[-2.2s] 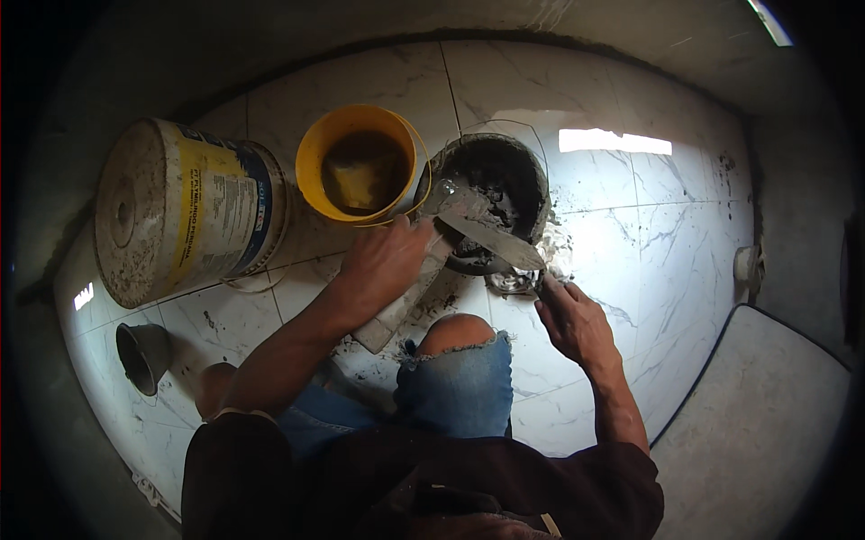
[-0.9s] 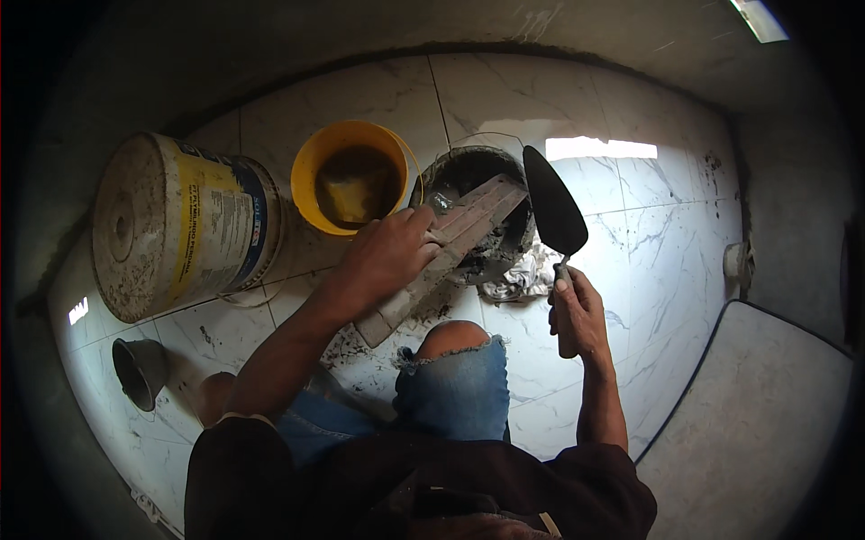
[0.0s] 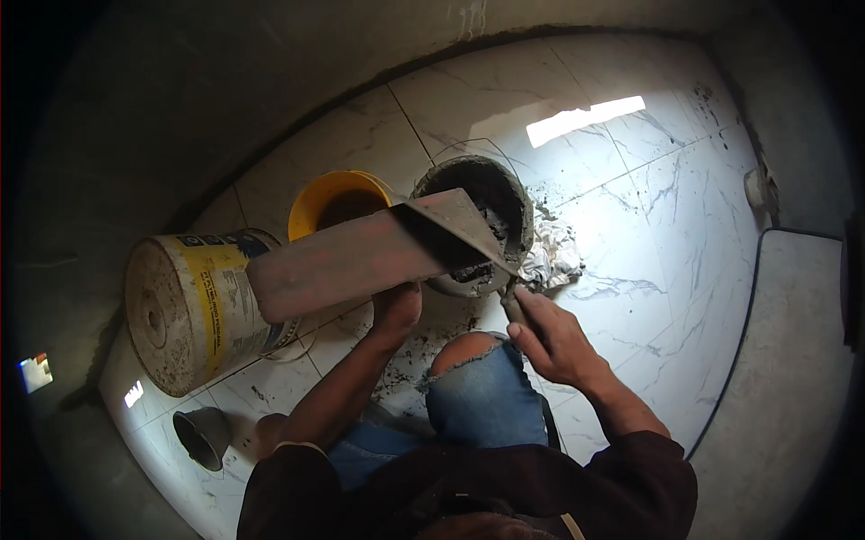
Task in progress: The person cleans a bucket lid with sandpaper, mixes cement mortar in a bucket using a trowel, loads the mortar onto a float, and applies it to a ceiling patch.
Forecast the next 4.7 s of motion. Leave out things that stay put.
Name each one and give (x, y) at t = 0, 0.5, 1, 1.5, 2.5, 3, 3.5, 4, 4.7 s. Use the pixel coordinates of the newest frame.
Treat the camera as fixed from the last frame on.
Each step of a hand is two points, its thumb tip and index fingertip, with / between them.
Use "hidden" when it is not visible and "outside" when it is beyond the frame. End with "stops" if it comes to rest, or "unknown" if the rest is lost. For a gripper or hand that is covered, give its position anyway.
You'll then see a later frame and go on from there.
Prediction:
pointed steel trowel with wooden handle: (470, 229) (461, 231) (462, 261) (517, 252) (496, 242) (508, 239) (537, 236) (515, 237) (475, 225)
long rectangular plastering float: (362, 256) (353, 254) (371, 248) (407, 235) (394, 251) (386, 248) (395, 229) (390, 234) (395, 240)
left hand: (421, 265)/(410, 249) (404, 269)/(406, 257) (416, 257)/(416, 246) (445, 247)/(441, 230) (441, 251)/(434, 239) (421, 253)/(417, 243) (370, 228)/(381, 216) (372, 235)/(384, 222) (366, 227)/(379, 215)
right hand: (514, 330)/(518, 286) (504, 331)/(508, 291) (510, 350)/(511, 311) (542, 321)/(544, 306) (536, 324)/(537, 294) (534, 308)/(533, 284) (552, 319)/(545, 287) (534, 305)/(531, 281) (524, 272)/(504, 280)

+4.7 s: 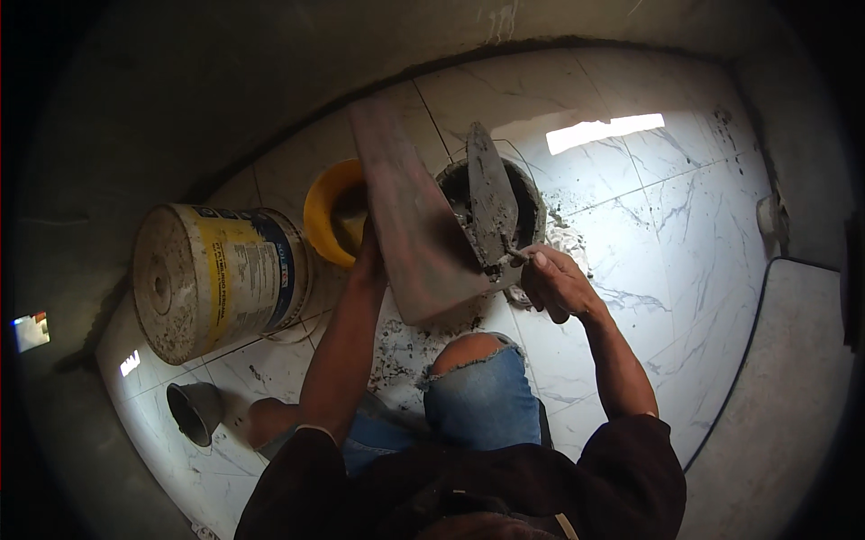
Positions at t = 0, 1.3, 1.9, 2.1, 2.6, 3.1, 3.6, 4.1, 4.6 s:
pointed steel trowel with wooden handle: (493, 205) (479, 331) (455, 281) (420, 308) (390, 337) (360, 327) (378, 303) (362, 296) (372, 305)
long rectangular plastering float: (416, 216) (389, 265) (262, 299) (252, 322) (237, 343) (226, 366) (230, 357) stops
left hand: (390, 199)/(403, 192) (380, 241)/(407, 236) (244, 296)/(254, 283) (238, 323)/(242, 314) (222, 336)/(227, 328) (211, 357)/(216, 349) (218, 354)/(224, 346) (228, 362)/(232, 356) (228, 364)/(231, 358)
right hand: (537, 251)/(517, 260) (518, 370)/(516, 344) (519, 320)/(518, 315) (473, 348)/(476, 340) (421, 379)/(418, 356) (390, 344)/(398, 337) (414, 330)/(421, 328) (395, 315)/(406, 314) (402, 327)/(415, 333)

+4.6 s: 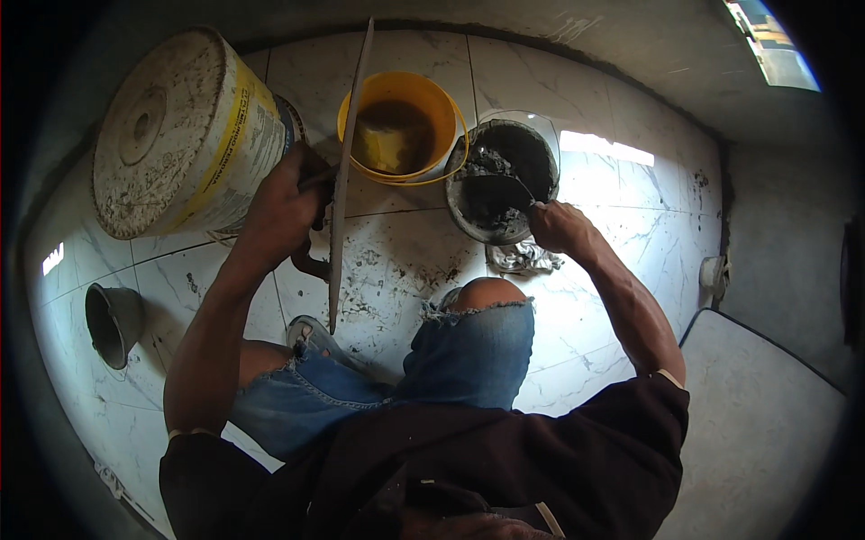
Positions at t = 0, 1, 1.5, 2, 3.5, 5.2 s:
pointed steel trowel with wooden handle: (503, 190) (508, 159) (536, 164) (518, 164) (512, 180) hidden
long rectangular plastering float: (343, 173) (365, 158) (348, 158) (341, 154) (340, 146) (243, 139)
left hand: (322, 185)/(323, 180) (349, 170)/(342, 161) (326, 173)/(329, 162) (319, 169)/(322, 156) (321, 155)/(325, 147) (218, 161)/(220, 153)
right hand: (538, 220)/(544, 231) (549, 195)/(553, 202) (579, 199)/(573, 207) (563, 199)/(557, 197) (549, 189)/(559, 196) (349, 162)/(331, 132)

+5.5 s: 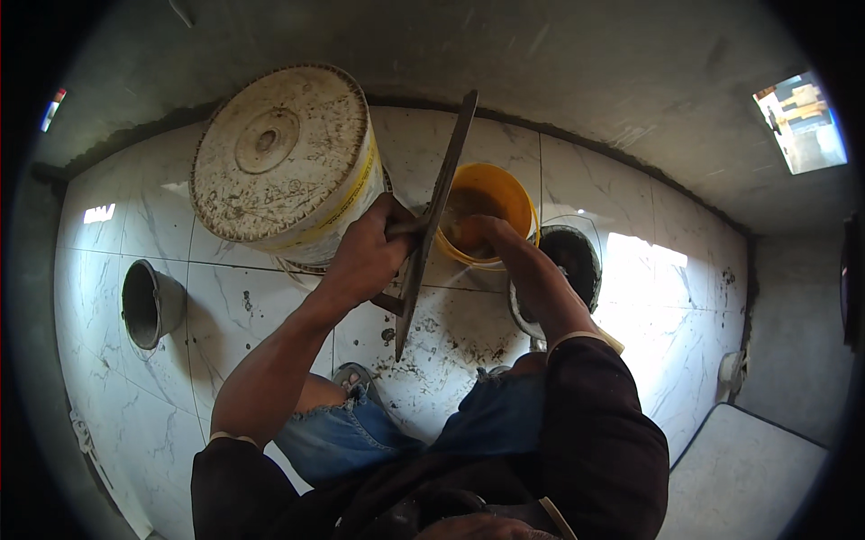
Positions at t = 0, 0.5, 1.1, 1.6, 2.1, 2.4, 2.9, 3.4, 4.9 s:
pointed steel trowel with wooden handle: hidden hidden (561, 294) (561, 294) (561, 294) (561, 294) (561, 294) (561, 294) (571, 269)
long rectangular plastering float: (427, 224) (428, 232) (462, 227) (477, 227) (458, 224) (448, 227) (447, 229) (439, 234) (495, 216)
yellow sponge: hidden hidden (584, 247) (613, 241) (585, 252) (592, 247) (583, 259) (570, 250) (487, 217)
left hand: (415, 229)/(407, 220) (410, 242)/(404, 230) (444, 235)/(445, 222) (460, 233)/(461, 223) (443, 232)/(440, 224) (431, 233)/(429, 223) (432, 235)/(427, 225) (425, 239)/(419, 229) (483, 223)/(476, 215)
right hand: (462, 249)/(456, 230) (469, 209)/(458, 189) (584, 252)/(579, 244) (615, 245)/(615, 240) (591, 251)/(586, 252) (594, 244)/(589, 247) (580, 261)/(583, 260) (567, 251)/(573, 237) (611, 290)/(599, 284)

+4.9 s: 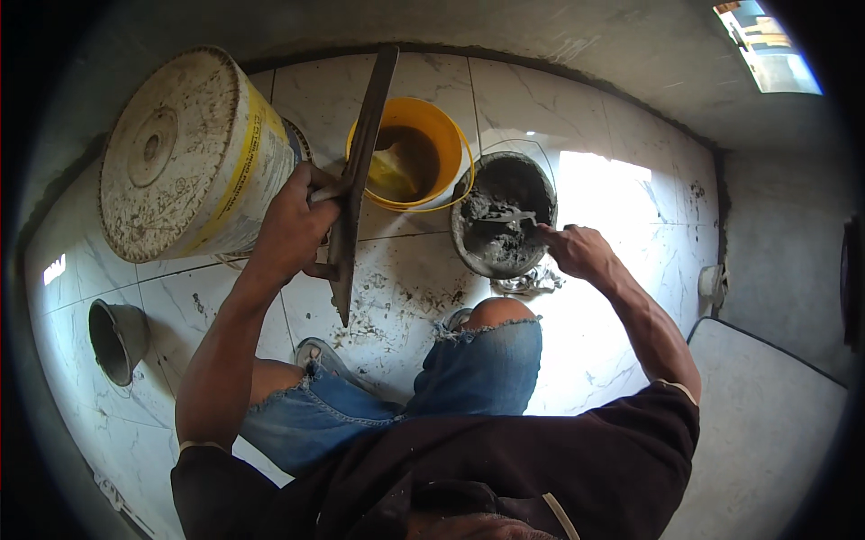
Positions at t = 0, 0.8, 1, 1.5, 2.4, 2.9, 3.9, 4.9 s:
pointed steel trowel with wooden handle: (511, 217) (513, 209) (507, 188) (525, 198) (489, 241) (489, 225) (520, 206) (504, 245)
long rectangular plastering float: (354, 186) (346, 180) (353, 176) (366, 185) (343, 228) (356, 205) (366, 233) (350, 233)
left hand: (334, 203)/(332, 191) (323, 197)/(320, 186) (330, 195)/(328, 185) (346, 201)/(345, 189) (322, 245)/(319, 227) (331, 224)/(330, 207) (336, 256)/(334, 238) (324, 251)/(321, 230)
right hand: (559, 241)/(543, 234) (564, 226)/(556, 217) (540, 218)/(537, 210) (567, 211)/(565, 211) (527, 277)/(521, 258) (529, 252)/(531, 250) (551, 235)/(554, 240) (546, 295)/(535, 269)

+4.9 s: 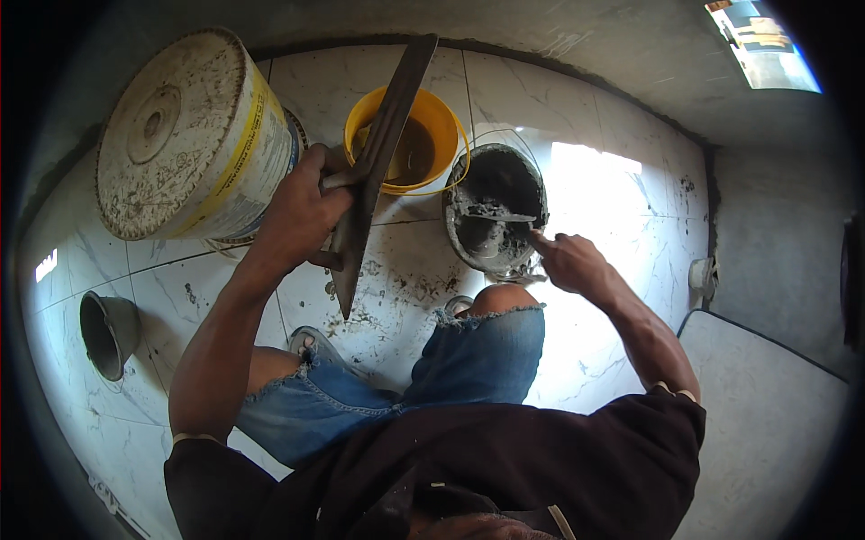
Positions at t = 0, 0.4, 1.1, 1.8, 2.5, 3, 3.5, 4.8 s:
pointed steel trowel with wooden handle: (503, 216) (495, 220) (496, 212) (503, 214) (509, 189) (517, 183) (525, 214) (601, 235)
long rectangular plastering float: (370, 175) (386, 168) (383, 161) (390, 161) (392, 163) (387, 158) (397, 165) (562, 175)
left hand: (344, 190)/(340, 174) (365, 184)/(362, 170) (363, 175)/(359, 163) (370, 174)/(366, 163) (371, 177)/(367, 165) (363, 173)/(358, 160) (377, 179)/(370, 168) (560, 149)/(558, 169)
right hand: (549, 256)/(537, 233) (529, 252)/(519, 234) (532, 247)/(522, 233) (548, 230)/(535, 223) (551, 223)/(542, 219) (566, 229)/(554, 212) (567, 255)/(561, 245) (632, 275)/(611, 265)

